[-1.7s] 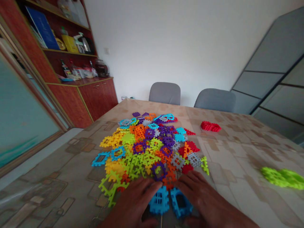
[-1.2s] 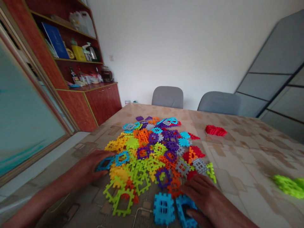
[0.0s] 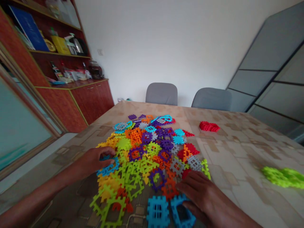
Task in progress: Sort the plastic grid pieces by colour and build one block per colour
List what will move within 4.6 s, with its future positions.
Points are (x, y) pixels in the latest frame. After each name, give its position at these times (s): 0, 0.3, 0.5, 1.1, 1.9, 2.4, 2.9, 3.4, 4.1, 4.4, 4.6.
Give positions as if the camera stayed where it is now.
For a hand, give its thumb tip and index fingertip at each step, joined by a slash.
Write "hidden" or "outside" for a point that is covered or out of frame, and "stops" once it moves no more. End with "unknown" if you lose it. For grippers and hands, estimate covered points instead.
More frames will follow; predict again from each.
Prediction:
blue frame piece: (106, 161) (107, 160) (118, 158) (170, 207) (175, 201) (151, 182) (167, 199) (170, 194) (179, 201) (182, 195) (181, 193)
blue frame piece: (110, 168) (108, 167) (107, 168) (163, 208) (163, 206) (147, 190) (163, 202) (168, 196) (176, 203) (162, 203) (163, 203)
left hand: (112, 156)/(116, 156) (113, 156)/(116, 156) (118, 156)/(121, 155) (172, 194)/(172, 208) (172, 213)/(180, 207) (156, 166)/(156, 166) (167, 187)/(169, 170) (166, 193)/(172, 176) (164, 188)/(168, 172) (170, 205)/(171, 178) (170, 204)/(171, 176)
right hand: (183, 201)/(177, 197) (188, 188)/(184, 188) (190, 189)/(182, 178) outside/(167, 196) (181, 223)/(171, 191) (191, 224)/(176, 196) (178, 209)/(173, 189) (178, 204)/(175, 195) (183, 202)/(176, 200) (188, 210)/(183, 214) (188, 207)/(181, 210)

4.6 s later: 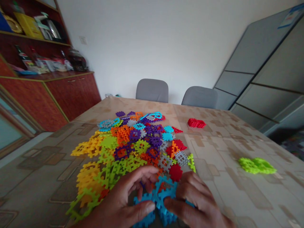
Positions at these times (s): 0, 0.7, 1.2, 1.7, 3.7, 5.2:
stack of blue arch-frame pieces: (168, 214) (168, 214) (169, 206) stops
blue frame piece: (165, 190) (164, 198) (168, 198) hidden hidden hidden
blue frame piece: (147, 201) (160, 201) (168, 201) hidden hidden hidden
left hand: (155, 202)/(157, 173) (153, 191)/(156, 166) (148, 194)/(158, 176) outside/(156, 189) outside/(154, 192) unknown
right hand: (172, 203)/(165, 206) (161, 221)/(158, 188) (166, 217)/(161, 176) outside/(158, 187) outside/(159, 190) outside/(161, 195)

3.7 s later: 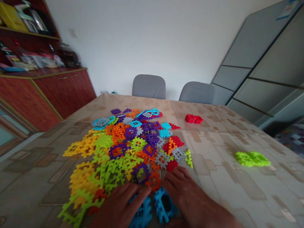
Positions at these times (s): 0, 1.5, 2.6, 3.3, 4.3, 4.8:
stack of blue window-grid pieces: (141, 211) (141, 211) (140, 204) (189, 140) (201, 132) (202, 131)
stack of blue arch-frame pieces: (166, 204) (166, 204) (175, 190) (210, 127) (214, 126) (214, 125)
right hand: (162, 227)/(156, 187) (164, 227)/(158, 192) (178, 213)/(166, 178) (207, 131)/(208, 129) (212, 124)/(213, 123) unknown

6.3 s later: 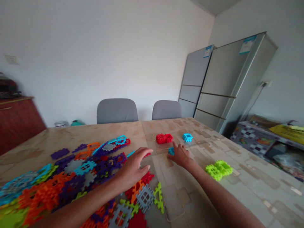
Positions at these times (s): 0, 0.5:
stack of blue window-grid pieces: (171, 151) (177, 144)
left hand: (146, 165)/(154, 152) (125, 179)/(136, 165)
right hand: (169, 155)/(173, 145) (176, 145)/(178, 141)

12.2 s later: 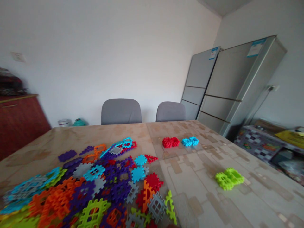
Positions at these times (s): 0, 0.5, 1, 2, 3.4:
blue window-grid piece: (94, 172) (94, 172) (94, 172) (94, 172) (90, 184)

